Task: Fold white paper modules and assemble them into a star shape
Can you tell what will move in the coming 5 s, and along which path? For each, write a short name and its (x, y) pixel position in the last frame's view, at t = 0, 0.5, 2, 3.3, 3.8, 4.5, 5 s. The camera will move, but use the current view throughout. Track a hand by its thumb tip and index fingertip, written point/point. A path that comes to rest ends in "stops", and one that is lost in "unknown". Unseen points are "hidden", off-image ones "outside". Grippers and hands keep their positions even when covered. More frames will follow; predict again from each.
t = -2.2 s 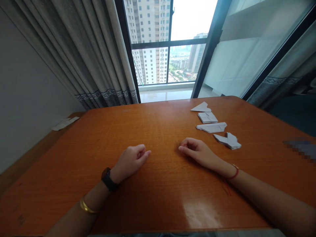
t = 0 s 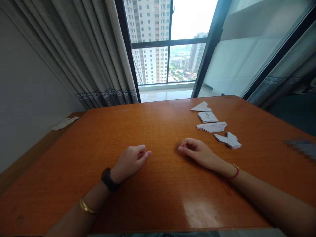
triangular folded white paper modules: (201, 107) (201, 107) hidden (157, 142) (157, 142) (157, 142) hidden
long folded white paper modules: (212, 127) (211, 128) (156, 166) stops
bird-shaped folded white paper modules: (229, 140) (229, 140) (229, 140) (229, 140) (208, 149) (195, 149) (181, 120)
left hand: (150, 152)/(140, 158) (150, 153)/(140, 159) (148, 149)/(142, 155) (144, 146)/(142, 147) (148, 148)/(147, 149) (141, 159)/(142, 151) (147, 158)/(143, 160)
right hand: (179, 148)/(181, 151) (199, 127)/(203, 117) unknown

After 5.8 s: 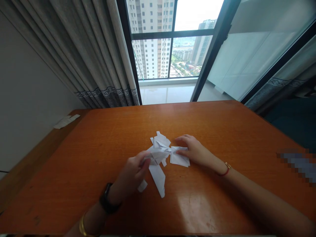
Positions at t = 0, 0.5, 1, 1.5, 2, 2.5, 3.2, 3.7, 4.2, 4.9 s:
square folded white paper modules: (180, 156) (180, 156) (180, 156) (177, 146) (160, 152) hidden hidden hidden hidden hidden
long folded white paper modules: (157, 178) (157, 178) (157, 178) (157, 178) (156, 176) (155, 169) hidden hidden hidden hidden
pile of folded white paper modules: hidden hidden hidden hidden (153, 156) (153, 157) (120, 130) (113, 130) (110, 130) (105, 129)
left hand: (149, 158)/(153, 154) (142, 181)/(143, 157) (133, 190)/(133, 183) (146, 159)/(143, 146) (148, 180)/(155, 160) (150, 174)/(155, 146) (123, 128)/(114, 121) (130, 128)/(125, 122) unknown
right hand: (176, 150)/(174, 141) (167, 131)/(169, 131) (170, 158)/(169, 147) (177, 145)/(178, 142) (158, 195)/(158, 187) (171, 163)/(163, 159) (193, 150)/(191, 145) (192, 151)/(190, 149) stops

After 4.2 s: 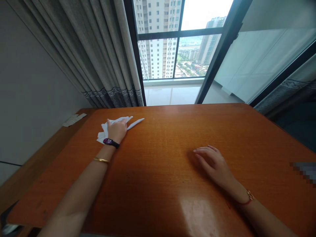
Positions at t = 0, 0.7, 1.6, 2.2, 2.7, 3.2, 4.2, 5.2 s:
right hand: (198, 156)/(194, 154) (197, 156)/(194, 155) (199, 148)/(197, 147) (192, 155)/(190, 154) (192, 155)/(189, 151) (191, 156)/(189, 149) (190, 157)/(187, 155) (190, 157)/(188, 156)

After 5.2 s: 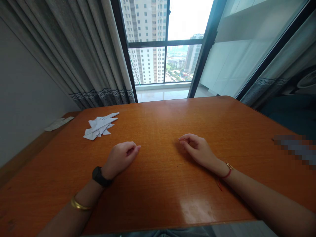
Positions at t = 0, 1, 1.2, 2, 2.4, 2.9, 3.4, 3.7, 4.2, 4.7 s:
pile of folded white paper modules: (100, 126) (100, 126) (100, 126) (100, 126) (100, 126) (100, 126) (100, 126) (100, 126) (100, 126) (120, 124)
left hand: (140, 148)/(135, 155) (140, 148)/(135, 155) (140, 148)/(135, 155) (140, 148)/(135, 155) (140, 148)/(135, 156) (141, 148)/(135, 156) (140, 148)/(135, 155) (131, 139)/(127, 147) (120, 127)/(118, 126) (130, 123)/(128, 121)

